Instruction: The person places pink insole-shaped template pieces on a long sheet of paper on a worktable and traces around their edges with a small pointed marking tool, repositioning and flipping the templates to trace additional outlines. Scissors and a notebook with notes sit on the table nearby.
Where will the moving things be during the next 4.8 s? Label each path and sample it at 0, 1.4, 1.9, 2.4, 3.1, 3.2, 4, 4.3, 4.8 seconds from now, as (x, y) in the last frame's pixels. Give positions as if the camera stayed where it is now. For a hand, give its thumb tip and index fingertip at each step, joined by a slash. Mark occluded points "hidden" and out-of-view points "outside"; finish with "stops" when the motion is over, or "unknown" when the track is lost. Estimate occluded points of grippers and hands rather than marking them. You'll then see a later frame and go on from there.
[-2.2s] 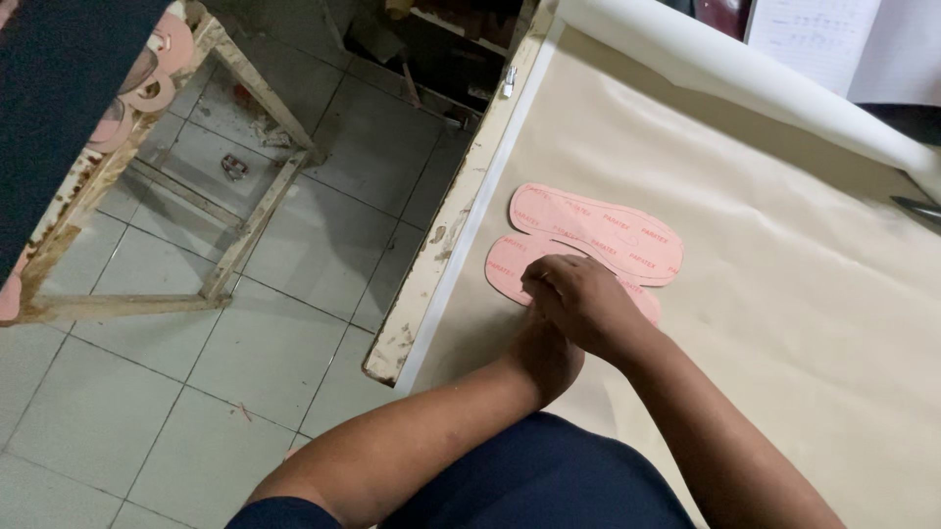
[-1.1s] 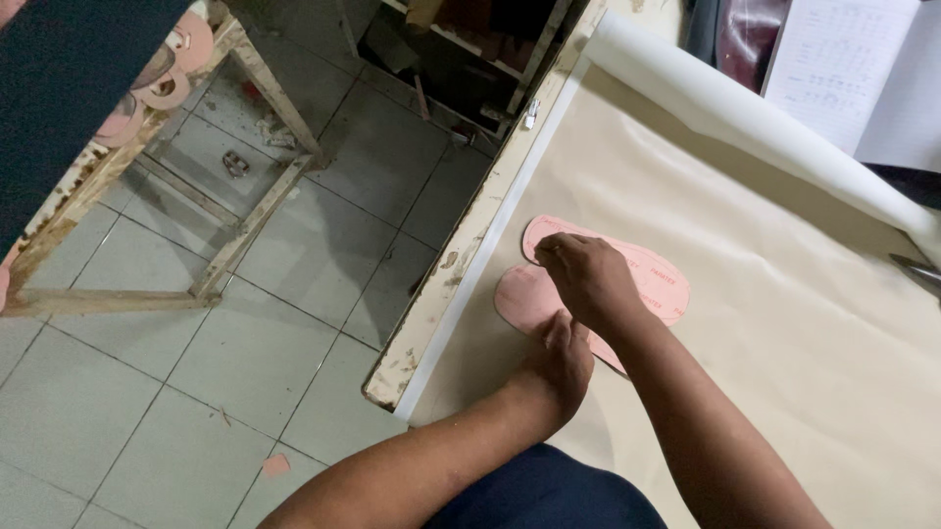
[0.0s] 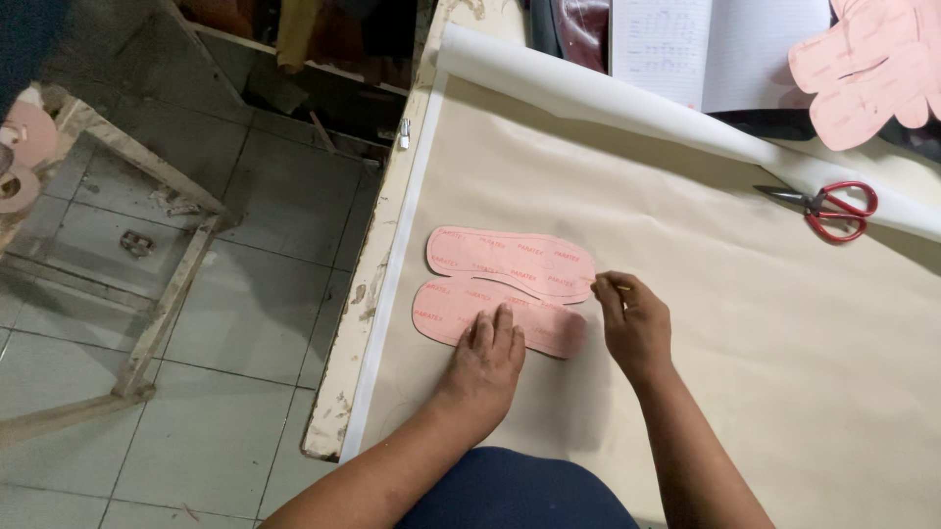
pink double insole template: (504, 289) (504, 289) (504, 289) (504, 289) (504, 289) (504, 289) (720, 353) (759, 370) (656, 324)
thin yellow marking tool: (610, 285) (558, 354) (537, 319) (518, 287) (569, 303) (592, 313) (751, 391) (804, 416) (723, 357)
left hand: (506, 369)/(514, 323) (509, 318)/(502, 332) (498, 279)/(508, 300) (490, 333)/(502, 316) (490, 337)/(502, 317) (491, 336)/(500, 314) (459, 305)/(459, 275) (498, 330)/(484, 296) (552, 348)/(539, 309)
right hand: (601, 285)/(601, 280) (556, 362)/(555, 354) (443, 348)/(436, 337) (522, 289)/(519, 283) (577, 298)/(574, 294) (597, 305)/(585, 304) (733, 395)/(743, 406) (779, 409)/(792, 399) (696, 361)/(706, 348)

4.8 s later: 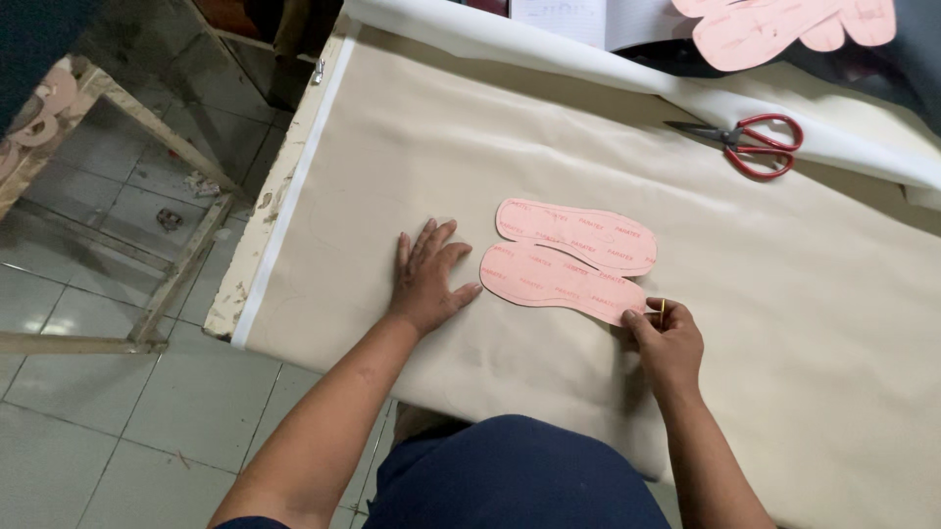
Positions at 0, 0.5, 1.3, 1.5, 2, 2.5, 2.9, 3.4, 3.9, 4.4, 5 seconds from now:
thin yellow marking tool: (662, 310) (663, 324) (656, 331) (658, 331) (659, 330) (658, 332) (659, 331) (653, 323) hidden hidden hidden
left hand: (476, 289)/(466, 252) (483, 294)/(480, 267) (478, 297)/(476, 270) (479, 295)/(477, 268) (480, 296)/(478, 270) (480, 296)/(477, 273) (480, 296)/(478, 273) (530, 318)/(530, 312) (561, 349)/(567, 327) (566, 347)/(575, 332) (557, 339)/(558, 314)
right hand: (630, 312)/(648, 304) (635, 321)/(643, 308) (631, 327)/(642, 308) (631, 327)/(642, 310) (631, 326)/(643, 309) (632, 328)/(644, 312) (632, 328)/(645, 313) (631, 325)/(644, 309) (519, 300)/(520, 299) (487, 279)/(489, 277) (508, 221)/(509, 219)

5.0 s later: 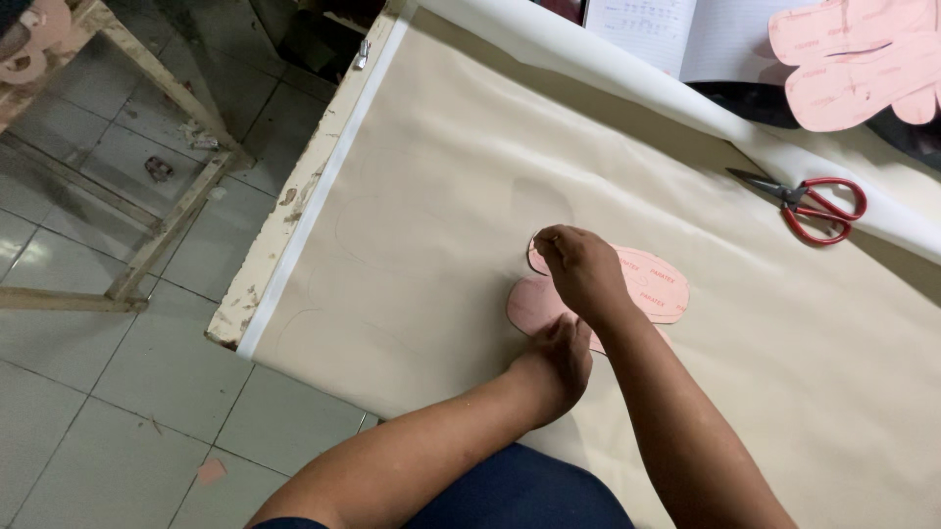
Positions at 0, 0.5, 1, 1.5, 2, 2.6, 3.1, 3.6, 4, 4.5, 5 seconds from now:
pink double insole template: (603, 294) (603, 294) (603, 294) (603, 294) (603, 294) (603, 294) (603, 294) (603, 334) (793, 445) (788, 439) (793, 413)
thin yellow marking tool: hidden (673, 258) (661, 325) (630, 371) (614, 332) (596, 289) (668, 329) (645, 391) (692, 424) (752, 466) (814, 510)
left hand: (572, 371)/(575, 343) (563, 368)/(580, 332) (558, 369)/(574, 335) (567, 339)/(568, 338) (571, 296)/(577, 309) (567, 336)/(576, 324) (562, 336)/(573, 323) (544, 332)/(557, 289) (536, 322)/(548, 277) (530, 323)/(541, 276) (537, 330)/(545, 281)
right hand: (543, 245)/(542, 241) (676, 258)/(678, 256) (662, 323)/(663, 320) (632, 375)/(635, 366) (528, 340)/(522, 330) (596, 291)/(589, 284) (675, 328)/(664, 329) (632, 388)/(635, 397) (791, 507)/(805, 507) (780, 505)/(794, 504) (793, 501)/(798, 491)

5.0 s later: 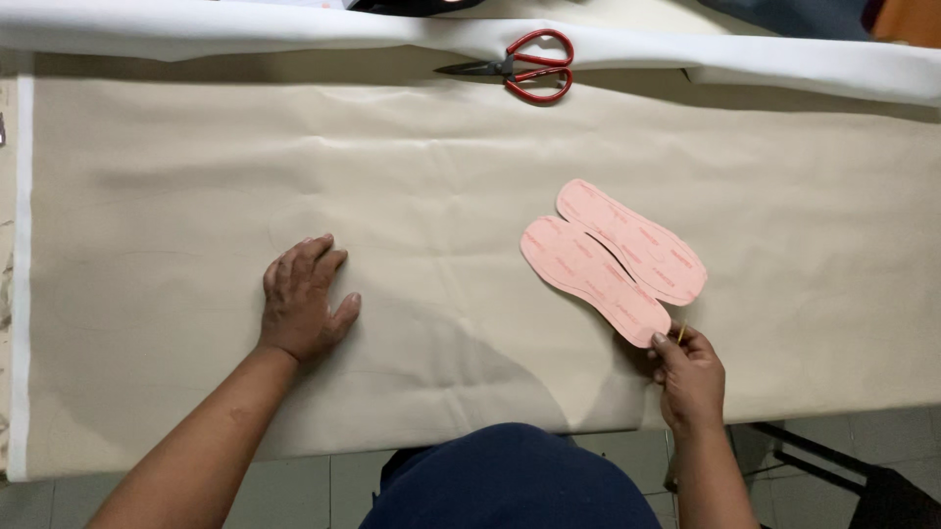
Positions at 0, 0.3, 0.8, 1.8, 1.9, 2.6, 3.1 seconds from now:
pink double insole template: (612, 262) (556, 248) (537, 245) stops
thin yellow marking tool: (681, 335) (656, 273) (641, 268) (644, 275) stops
left hand: (356, 303)/(341, 254) (457, 307)/(439, 260) (464, 308)/(456, 271) (464, 315)/(459, 280) (464, 313)/(449, 276) (465, 313)/(459, 280) (463, 313)/(457, 277)
right hand: (660, 337)/(666, 325) (639, 279)/(637, 266) (619, 274)/(620, 266) stops

